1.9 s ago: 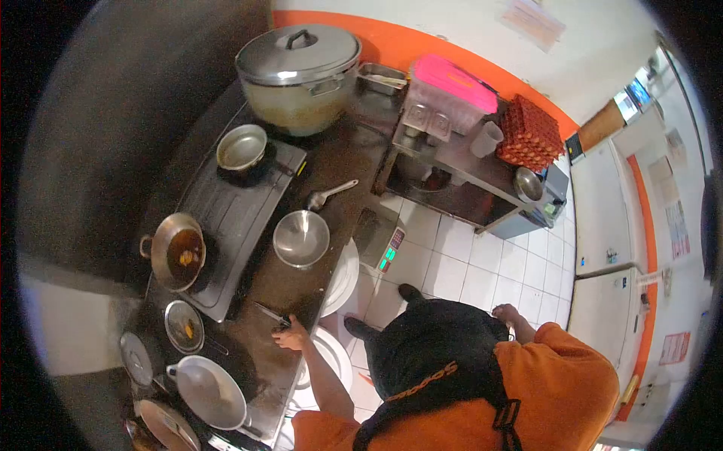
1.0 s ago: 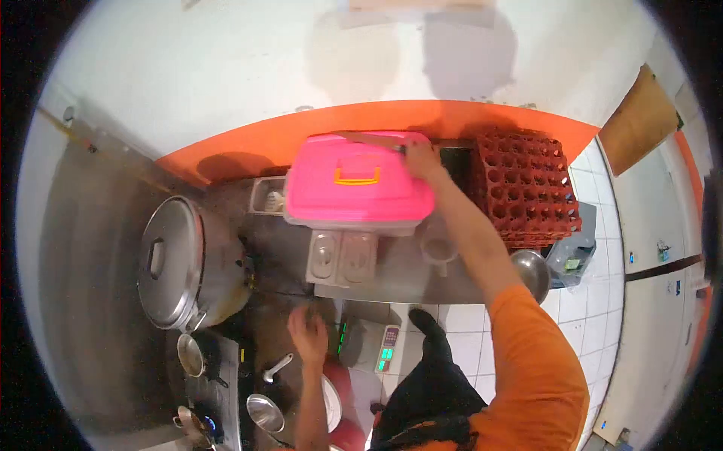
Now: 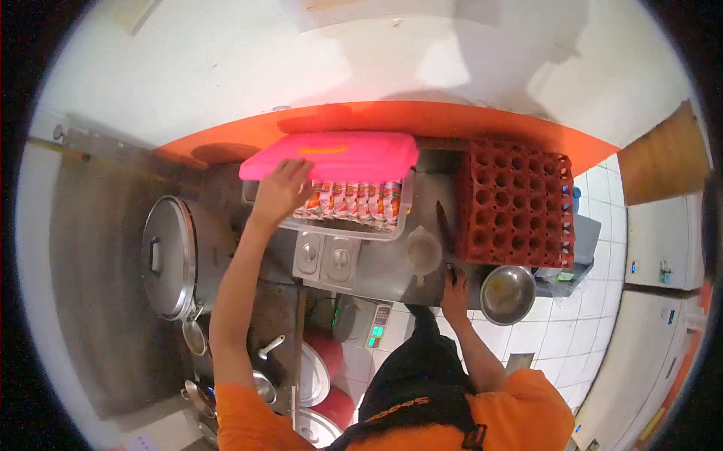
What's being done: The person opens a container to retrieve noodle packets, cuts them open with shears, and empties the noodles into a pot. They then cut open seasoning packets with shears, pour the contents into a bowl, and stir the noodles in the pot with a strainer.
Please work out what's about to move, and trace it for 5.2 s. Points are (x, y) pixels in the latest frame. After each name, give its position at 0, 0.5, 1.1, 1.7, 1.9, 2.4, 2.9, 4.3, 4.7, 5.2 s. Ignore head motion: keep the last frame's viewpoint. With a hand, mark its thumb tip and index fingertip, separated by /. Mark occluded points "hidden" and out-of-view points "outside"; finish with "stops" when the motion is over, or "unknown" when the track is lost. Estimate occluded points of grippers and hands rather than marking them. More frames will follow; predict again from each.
pink container lid: (329, 156) (323, 147) (321, 149) (327, 182) (306, 201) stops
instant noodle packet: hidden hidden hidden (375, 309) (355, 347) (304, 450) outside outside outside outside
instant noodle packet: hidden hidden hidden hidden hidden (328, 433) (268, 423) stops
instant noodle packet: hidden hidden hidden hidden hidden (318, 445) (267, 432) hidden hidden hidden
left hand: (309, 187)/(310, 165) (306, 171)/(305, 145) (306, 164)/(305, 144) (329, 225)/(324, 208) (327, 274)/(315, 254) outside/(293, 446) outside outside outside outside
right hand: (450, 291)/(450, 268) (393, 216)/(398, 194) (360, 216)/(363, 176) (387, 331)/(387, 281) (367, 364)/(362, 319) (316, 445)/(298, 434) (260, 433)/(256, 421) outside outside outside

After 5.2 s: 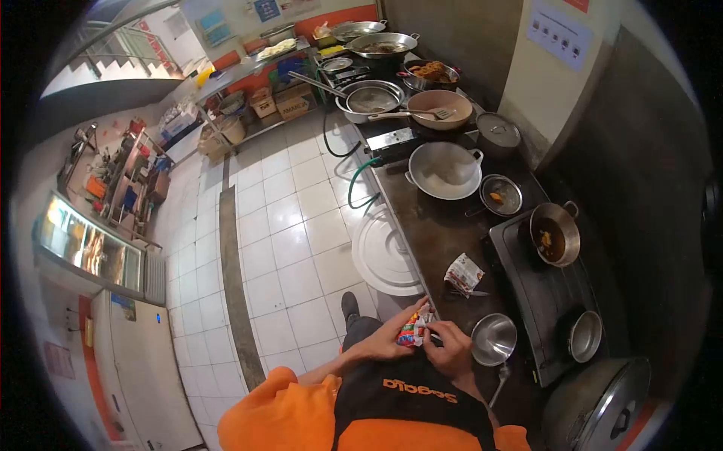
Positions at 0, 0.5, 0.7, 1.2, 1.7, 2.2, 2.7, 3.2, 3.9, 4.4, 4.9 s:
instant noodle packet: (415, 327) (416, 319) (420, 328) (412, 329) (435, 323) (428, 340) (418, 348) (423, 361) (424, 373) (413, 371) (408, 289)
left hand: (411, 350)/(424, 299) (418, 340)/(422, 289) (419, 349)/(433, 302) (412, 343)/(430, 312) (446, 342)/(453, 308) (438, 336)/(451, 323) (399, 369)/(440, 340) (392, 375)/(446, 353) (387, 386)/(439, 373) (379, 383)/(425, 369) (415, 305)/(423, 274)
right hand: (426, 333)/(430, 325) (424, 330)/(432, 320) (425, 330)/(433, 328) (432, 340)/(440, 343) (435, 346)/(438, 336) (430, 357)/(437, 356) (440, 376)/(447, 362) (444, 368)/(442, 354) (446, 363)/(441, 358) (437, 361)/(435, 354) (469, 310)/(467, 311)

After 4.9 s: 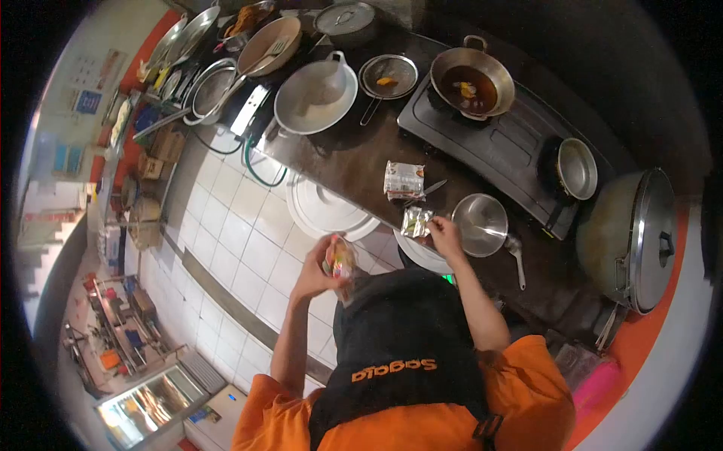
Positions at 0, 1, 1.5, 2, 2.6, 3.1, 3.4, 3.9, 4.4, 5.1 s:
instant noodle packet: (340, 263) (347, 179) stops
instant noodle packet: (404, 178) (409, 175) (369, 269) (354, 291) (368, 311) (368, 316) (373, 321) (383, 354) (389, 377) (391, 360)
left hand: (352, 282)/(343, 237) (412, 193)/(403, 151) (373, 288)/(363, 239) (376, 309)/(345, 253) (381, 326)/(384, 280) (381, 336)/(376, 279) (387, 345)/(390, 289) (378, 377)/(412, 337) (367, 395)/(415, 349) (367, 381)/(410, 329)
right hand: (427, 224)/(427, 224) (447, 226)/(453, 214) (388, 275)/(376, 241) (353, 317)/(362, 294) (371, 316)/(374, 307) (365, 339)/(365, 319) (375, 349)/(374, 340) (420, 361)/(412, 357) (407, 372)/(393, 369) (408, 361)/(397, 355)

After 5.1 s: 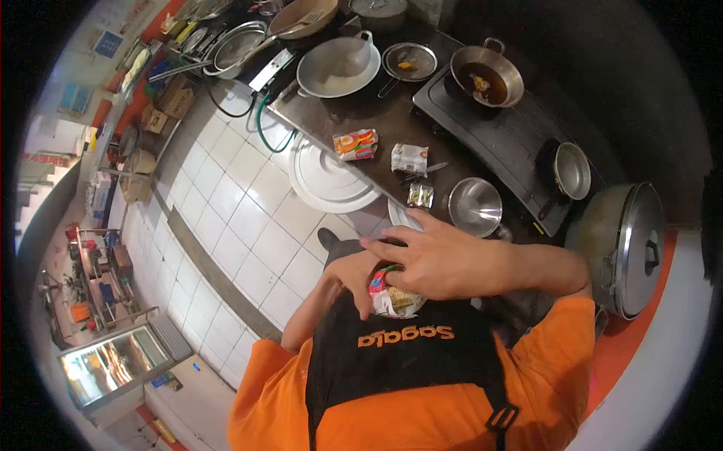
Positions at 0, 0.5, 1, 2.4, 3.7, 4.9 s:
instant noodle packet: (393, 293) (398, 301) (379, 306) (366, 135) (353, 142) (353, 142)
instant noodle packet: (409, 159) (409, 159) (409, 159) (409, 159) (381, 225) (368, 239)
left hand: (359, 326)/(411, 270) (368, 328)/(419, 276) (348, 328)/(399, 282) (366, 148)/(363, 121) (387, 223)/(383, 180) (382, 256)/(393, 210)
right hand: (415, 287)/(402, 282) (415, 290)/(407, 277) (388, 288)/(380, 278) (419, 180)/(442, 171) (392, 211)/(403, 184) (373, 241)/(388, 243)

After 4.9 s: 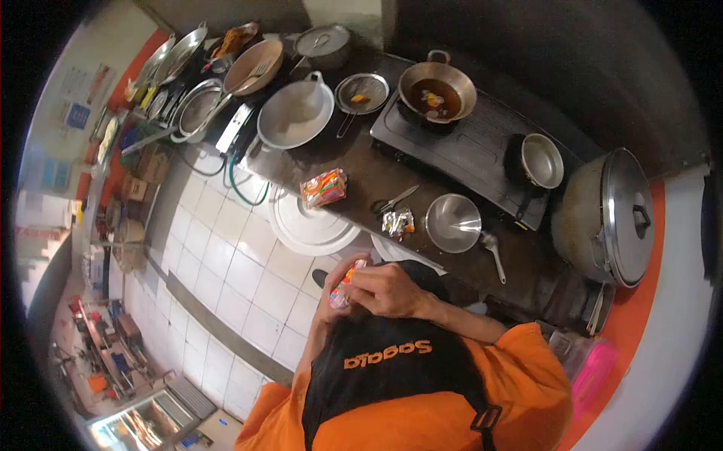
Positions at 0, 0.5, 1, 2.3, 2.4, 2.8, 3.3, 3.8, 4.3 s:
instant noodle packet: (347, 286) (353, 286) (362, 295) (370, 324) (370, 323) (367, 324) (309, 262) (328, 184) (327, 182)
left hand: (360, 302)/(364, 256) (361, 312)/(365, 258) (367, 321)/(369, 271) (348, 358)/(379, 303) (350, 359)/(382, 311) (347, 357)/(375, 324) (323, 283)/(315, 241) (329, 194)/(317, 165) (343, 207)/(318, 174)
right hand: (347, 292)/(362, 290) (352, 299)/(357, 282) (368, 312)/(368, 302) (373, 314)/(367, 311) (373, 314)/(369, 309) (357, 323)/(346, 309) (407, 211)/(403, 209) (397, 211)/(398, 206) (404, 270)/(402, 264)

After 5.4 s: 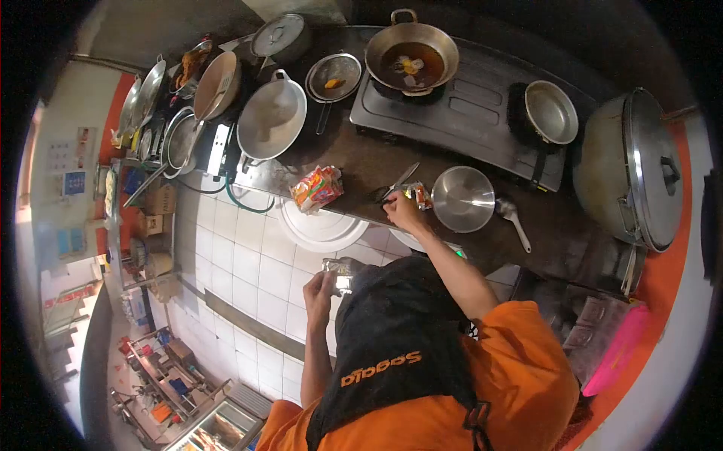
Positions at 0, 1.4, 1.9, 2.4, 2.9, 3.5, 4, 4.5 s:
black-handled shears: (396, 186) (368, 187) stops
foil seasoning sachet: (419, 196) (414, 188) (403, 202) (366, 223) (360, 225) (352, 224) (364, 223) (361, 247)
foil seasoning sachet: (417, 194) (409, 185) (395, 205) (352, 232) (344, 238) (335, 236) (344, 229) (348, 254)
foil seasoning sachet: (338, 274) (292, 327) (286, 266) (319, 249) (321, 248) (319, 246) (325, 243) (327, 252)
left hand: (333, 273)/(338, 276) (285, 307)/(284, 304) (280, 271)/(285, 262) (287, 264)/(293, 253) (297, 271)/(296, 254) (290, 273)/(296, 254) (294, 269)/(296, 256) (298, 276)/(294, 264)
right hand: (384, 207)/(389, 196) (405, 199)/(406, 184) (407, 185)/(387, 192) (330, 243)/(331, 234) (325, 246)/(330, 237) (321, 237)/(326, 229) (330, 246)/(329, 237) (324, 270)/(328, 255)

